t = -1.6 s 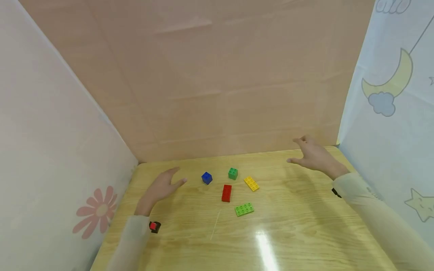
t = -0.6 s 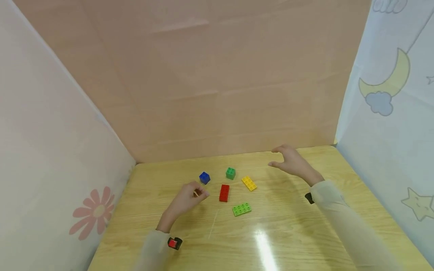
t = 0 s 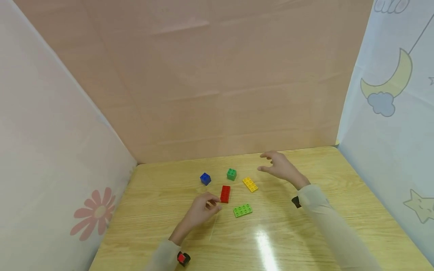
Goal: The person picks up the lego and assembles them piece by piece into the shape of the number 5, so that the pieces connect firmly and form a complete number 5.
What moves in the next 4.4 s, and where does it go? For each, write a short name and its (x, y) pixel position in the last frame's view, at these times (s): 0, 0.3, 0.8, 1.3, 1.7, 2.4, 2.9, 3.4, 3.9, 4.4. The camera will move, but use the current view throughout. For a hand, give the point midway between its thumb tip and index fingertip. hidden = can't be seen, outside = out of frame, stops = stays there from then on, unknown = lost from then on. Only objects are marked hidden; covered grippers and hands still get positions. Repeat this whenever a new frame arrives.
left hand: (224, 207) (227, 209) (233, 215) (238, 215) stops
right hand: (264, 163) (259, 165) (254, 169) (248, 171) (244, 171) (237, 173) stops

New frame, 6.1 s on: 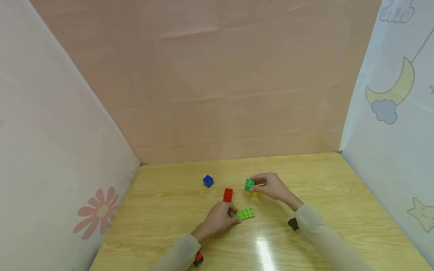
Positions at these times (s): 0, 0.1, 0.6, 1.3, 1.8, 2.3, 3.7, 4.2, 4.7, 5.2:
small green square brick: (250, 184) (250, 187) (251, 199) (249, 206) stops
right hand: (254, 187) (255, 188) (255, 201) (253, 209) (254, 213) (255, 216) (257, 216) (255, 216) stops

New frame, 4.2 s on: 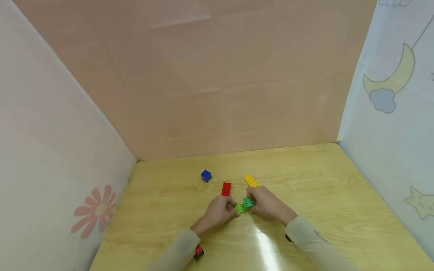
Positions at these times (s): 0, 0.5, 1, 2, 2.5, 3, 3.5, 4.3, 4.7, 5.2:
left hand: (242, 214) (241, 215) (241, 215) (241, 214) (235, 205) (233, 196) (230, 192) stops

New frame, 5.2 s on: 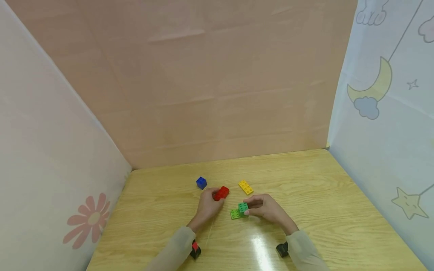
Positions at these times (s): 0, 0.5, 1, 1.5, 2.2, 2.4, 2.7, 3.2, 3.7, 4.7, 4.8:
long red brick: (222, 193) (222, 192) (224, 191) (227, 191) (236, 199) (238, 202) (240, 205) stops
left hand: (225, 197) (225, 195) (226, 194) (229, 194) (238, 202) (241, 205) (243, 209) stops

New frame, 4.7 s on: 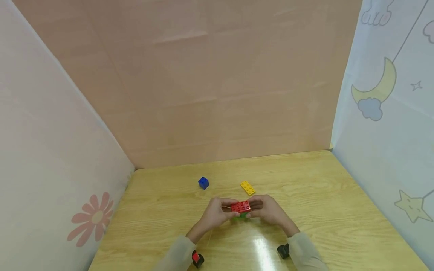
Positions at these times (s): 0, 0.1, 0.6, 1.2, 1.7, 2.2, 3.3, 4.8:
left hand: (243, 211) (243, 211) (244, 212) (244, 212) (244, 213) (245, 213) (244, 211) (210, 185)

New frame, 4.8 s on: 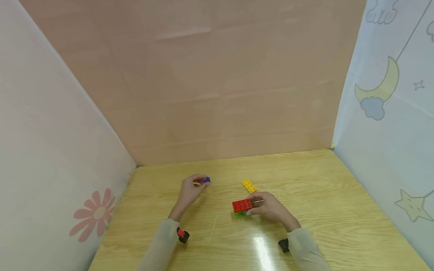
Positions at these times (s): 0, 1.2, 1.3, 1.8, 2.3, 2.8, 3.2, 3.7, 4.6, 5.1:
small blue square brick: (206, 181) (205, 180) (205, 180) (205, 180) (205, 180) (205, 180) (206, 180) (211, 183) (230, 190) (237, 199)
left hand: (211, 182) (208, 180) (208, 180) (209, 180) (209, 181) (209, 181) (210, 181) (215, 184) (235, 192) (244, 202)

